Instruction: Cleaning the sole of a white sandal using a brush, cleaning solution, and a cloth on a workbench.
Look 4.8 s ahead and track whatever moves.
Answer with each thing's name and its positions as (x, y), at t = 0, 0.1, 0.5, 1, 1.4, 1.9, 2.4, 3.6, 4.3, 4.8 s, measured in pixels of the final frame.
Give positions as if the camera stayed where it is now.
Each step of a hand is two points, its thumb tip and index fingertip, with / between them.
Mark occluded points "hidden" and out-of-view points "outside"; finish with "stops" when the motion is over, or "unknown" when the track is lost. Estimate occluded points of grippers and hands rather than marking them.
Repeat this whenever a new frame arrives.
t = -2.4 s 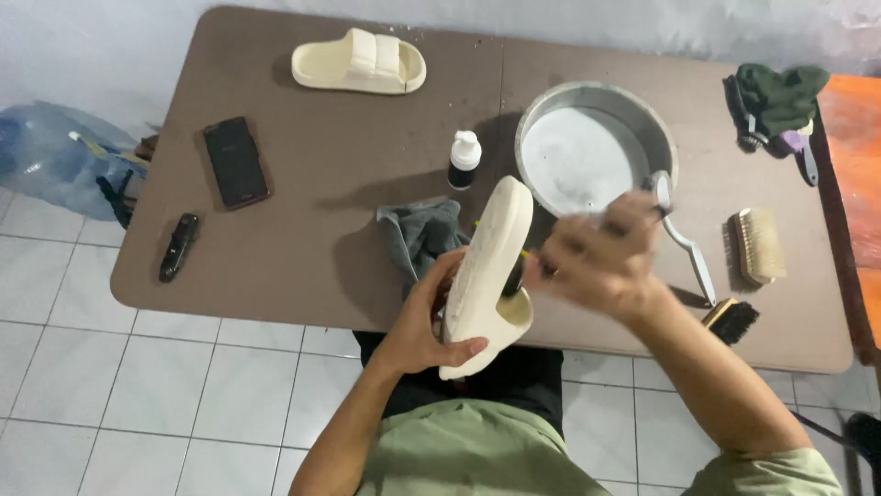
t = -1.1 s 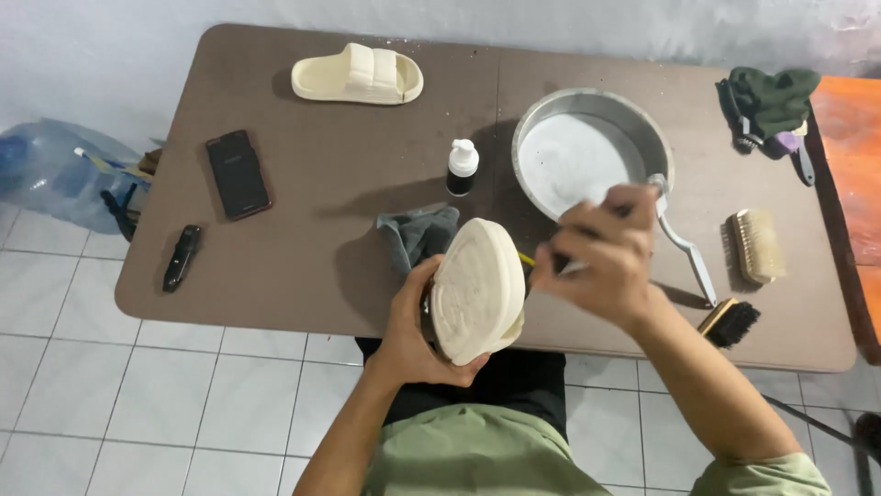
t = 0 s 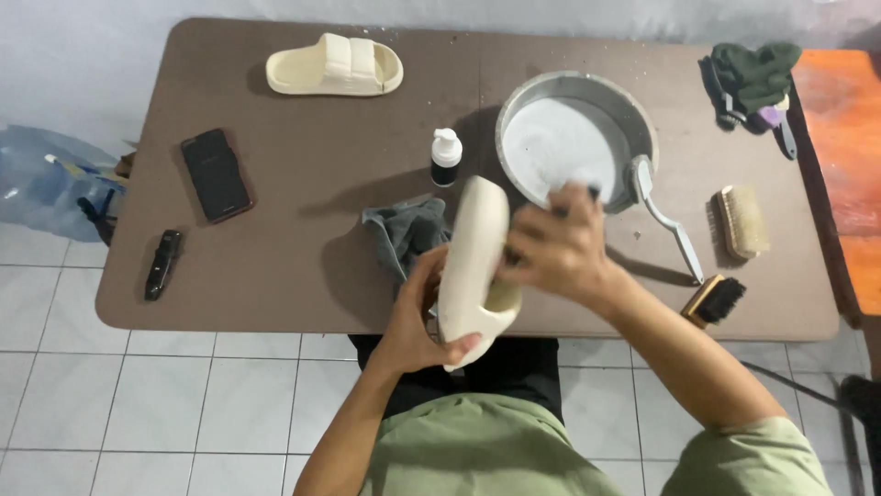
cream slide sandal: (475, 273) (451, 283) (438, 292) (364, 287) (355, 284) (427, 299) (393, 297) (409, 313) (408, 305) (420, 322)
slim black brush: (534, 241) (590, 190) (571, 240) (570, 260) stops
grey cloth: (405, 231) (405, 231) (405, 231) (405, 231) (447, 262) (424, 301) (403, 274) (373, 224) stops
black foam bottle with white pump: (445, 157) (445, 157) (445, 157) (445, 157) (445, 157) (445, 157) (445, 157) (441, 148) (482, 261) (485, 290)
left hand: (478, 346)/(455, 250) (457, 339)/(435, 248) (448, 362)/(402, 255) (400, 358)/(376, 246) (322, 313)/(390, 245) (404, 312)/(445, 290) (355, 298)/(414, 271) (431, 357)/(357, 255) (426, 326)/(354, 241) (440, 328)/(366, 249)
right hand: (493, 255)/(514, 263) (546, 176)/(578, 196) (558, 239)/(577, 232) (461, 287)/(458, 253) (515, 228)/(511, 221) (472, 332)/(418, 303) (466, 195)/(419, 208) (441, 163)/(452, 124) (499, 272)/(446, 244) (506, 292)/(452, 287)

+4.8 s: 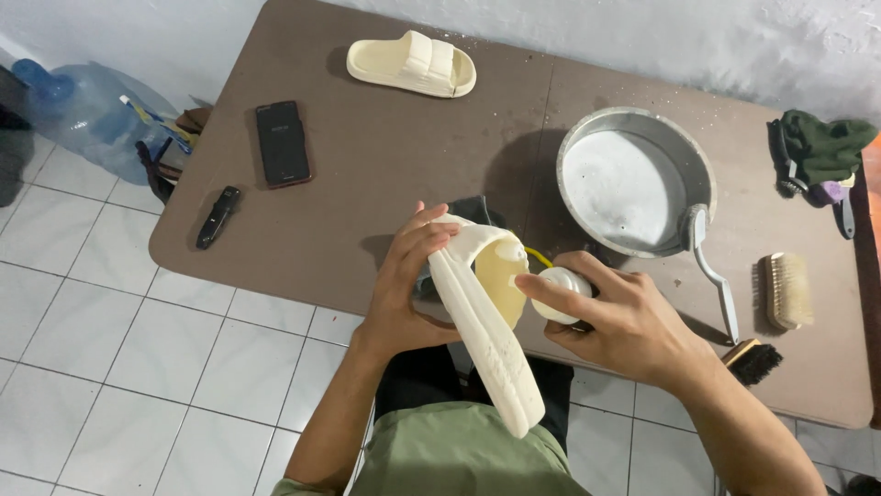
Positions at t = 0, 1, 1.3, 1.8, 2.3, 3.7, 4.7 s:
cream slide sandal: (483, 317) (468, 315) (443, 313) (430, 298) (490, 301) (530, 270) (520, 264)
slim black brush: (621, 289) (621, 289) (621, 289) (621, 289) (616, 284) hidden (606, 249)
black foam bottle with white pump: (562, 298) (532, 310) (555, 226) (529, 186) stops
left hand: (496, 327)/(451, 236) (483, 304)/(428, 245) (459, 299)/(400, 234) (463, 297)/(399, 221) (515, 327)/(463, 228) (494, 324)/(505, 242) (494, 307)/(505, 246)
right hand: (563, 306)/(519, 290) (521, 315)/(498, 300) (520, 238)/(571, 187) (520, 201)/(563, 159) (614, 298)/(627, 300) (589, 280)/(567, 272) (586, 261)/(574, 253)

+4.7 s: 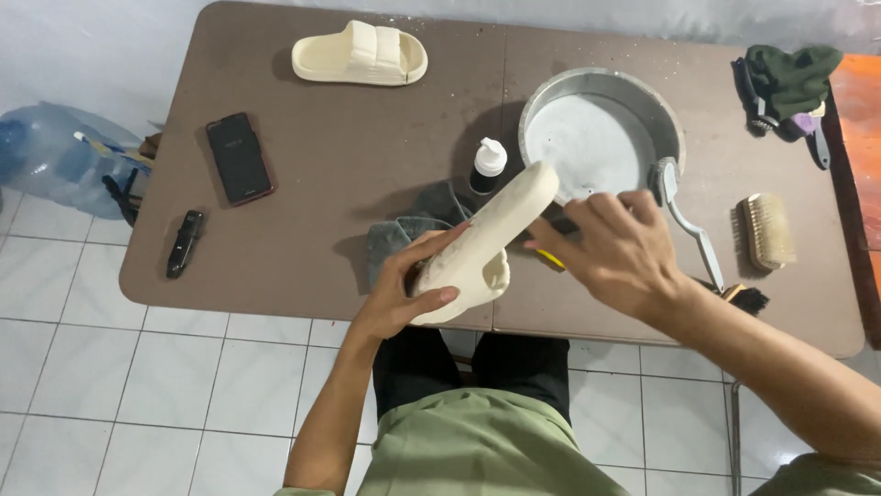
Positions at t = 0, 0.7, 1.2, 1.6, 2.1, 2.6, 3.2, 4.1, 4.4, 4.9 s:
cream slide sandal: (482, 248) (502, 258) (484, 267) (498, 260) (473, 257) (497, 260) (497, 271) (466, 252) (492, 245) (471, 250)
slim black brush: (562, 222) (545, 235) (533, 245) (529, 256) (524, 269) (575, 236) (553, 241) (523, 249) (535, 275) (535, 252)
left hand: (460, 296)/(465, 231) (477, 313)/(477, 240) (463, 296)/(479, 248) (473, 321)/(471, 243) (448, 299)/(450, 235) (475, 320)/(471, 247) (482, 324)/(478, 254) (455, 294)/(456, 234) (476, 306)/(464, 229) (456, 283)/(461, 231)
right hand: (550, 236)/(537, 230) (522, 282)/(518, 279) (544, 246)/(520, 245) (518, 278)/(529, 269) (541, 267)/(535, 259) (548, 254)/(552, 244) (540, 261)/(558, 262) (531, 252)/(532, 234) (537, 274)/(533, 270) (559, 247)/(546, 239)

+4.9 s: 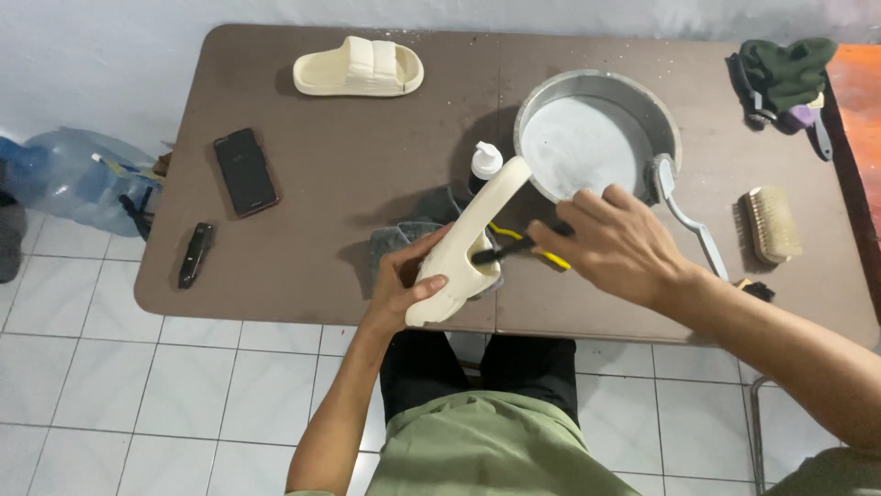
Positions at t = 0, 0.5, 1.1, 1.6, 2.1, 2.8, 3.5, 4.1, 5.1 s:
cream slide sandal: (464, 248) (483, 243) (498, 261) (480, 266) (506, 274) (504, 272) (465, 243) (497, 247) (435, 236)
slim black brush: (522, 245) (523, 278) (525, 287) (515, 258) hidden hidden (521, 263) (490, 223) (502, 263)
left hand: (450, 281)/(455, 230) (468, 306)/(452, 229) (477, 320)/(470, 244) (472, 301)/(471, 247) (483, 333)/(476, 258) (478, 330)/(472, 259) (404, 233)/(470, 230) (443, 256)/(475, 173) (381, 208)/(405, 186)
right hand: (551, 241)/(537, 235) (542, 279)/(532, 273) (526, 283)/(521, 280) (551, 256)/(522, 250) (553, 259)/(534, 255) (546, 260)/(549, 259) (524, 253)/(541, 291) (538, 259)/(534, 285) (518, 257)/(507, 286)

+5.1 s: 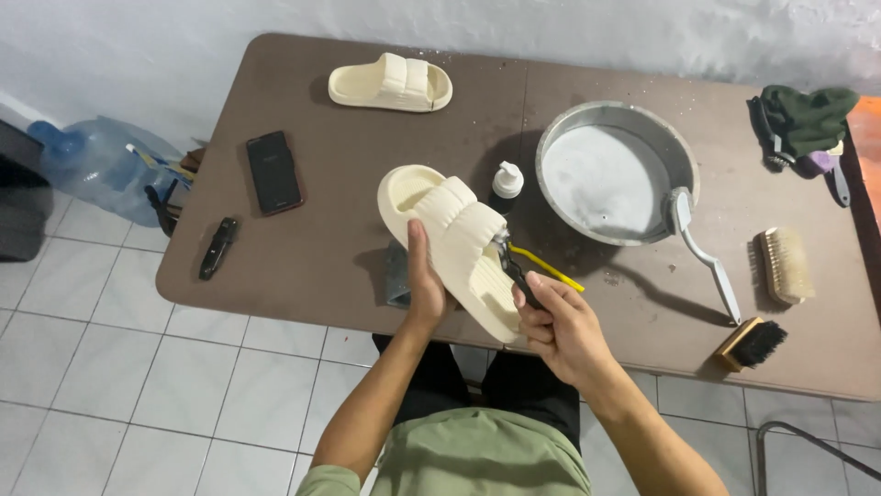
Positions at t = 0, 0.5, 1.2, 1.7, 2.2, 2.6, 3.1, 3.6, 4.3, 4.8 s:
cream slide sandal: (454, 248) (459, 258) (440, 239) (406, 226) (413, 229) (379, 227) (457, 258) (440, 245) (452, 257) (460, 251)
slim black brush: (520, 278) (506, 297) (508, 277) (501, 302) (579, 289) stops
grey cloth: (398, 273) (398, 273) (398, 273) (398, 273) (398, 273) (483, 260) (498, 283) (480, 297) (503, 294) (503, 302)
left hand: (406, 217)/(428, 199) (437, 216)/(460, 208) (403, 207)/(441, 201) (347, 187)/(387, 175) (337, 199)/(384, 183) (329, 218)/(343, 196) (473, 305)/(424, 224) (446, 257)/(415, 204) (446, 288)/(445, 238) (446, 270)/(449, 218)
right hand: (533, 276)/(520, 302) (516, 293)/(500, 321) (519, 283)/(506, 305) (506, 310)/(507, 315) (535, 285)/(543, 276) (538, 269)/(535, 269) (524, 224)/(488, 229) (513, 251)/(497, 227) (538, 269)/(520, 252) (526, 264)/(503, 244)

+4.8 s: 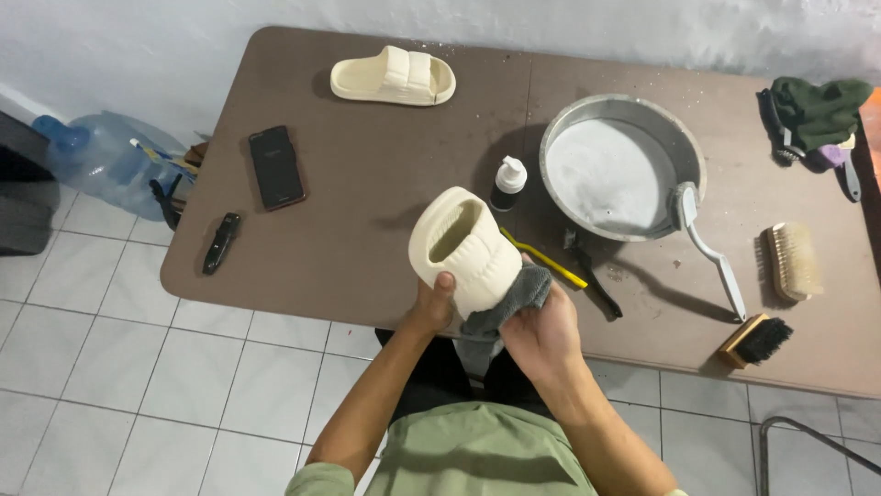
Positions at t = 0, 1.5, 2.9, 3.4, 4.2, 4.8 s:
cream slide sandal: (464, 252) (439, 262) (393, 274) (433, 259) (460, 268) (452, 270)
grey cloth: (507, 303) (530, 276) (478, 268) (471, 259) (491, 304) (510, 299)
left hand: (450, 271)/(453, 218) (392, 209)/(423, 210) (315, 211)/(397, 177) (449, 323)/(390, 203) (482, 318)/(457, 227) (470, 321)/(453, 228)
right hand: (530, 265)/(507, 244) (512, 324)/(513, 302) (497, 285)/(494, 273) (491, 291)/(500, 268) (444, 350)/(455, 298) (504, 306)/(510, 328)

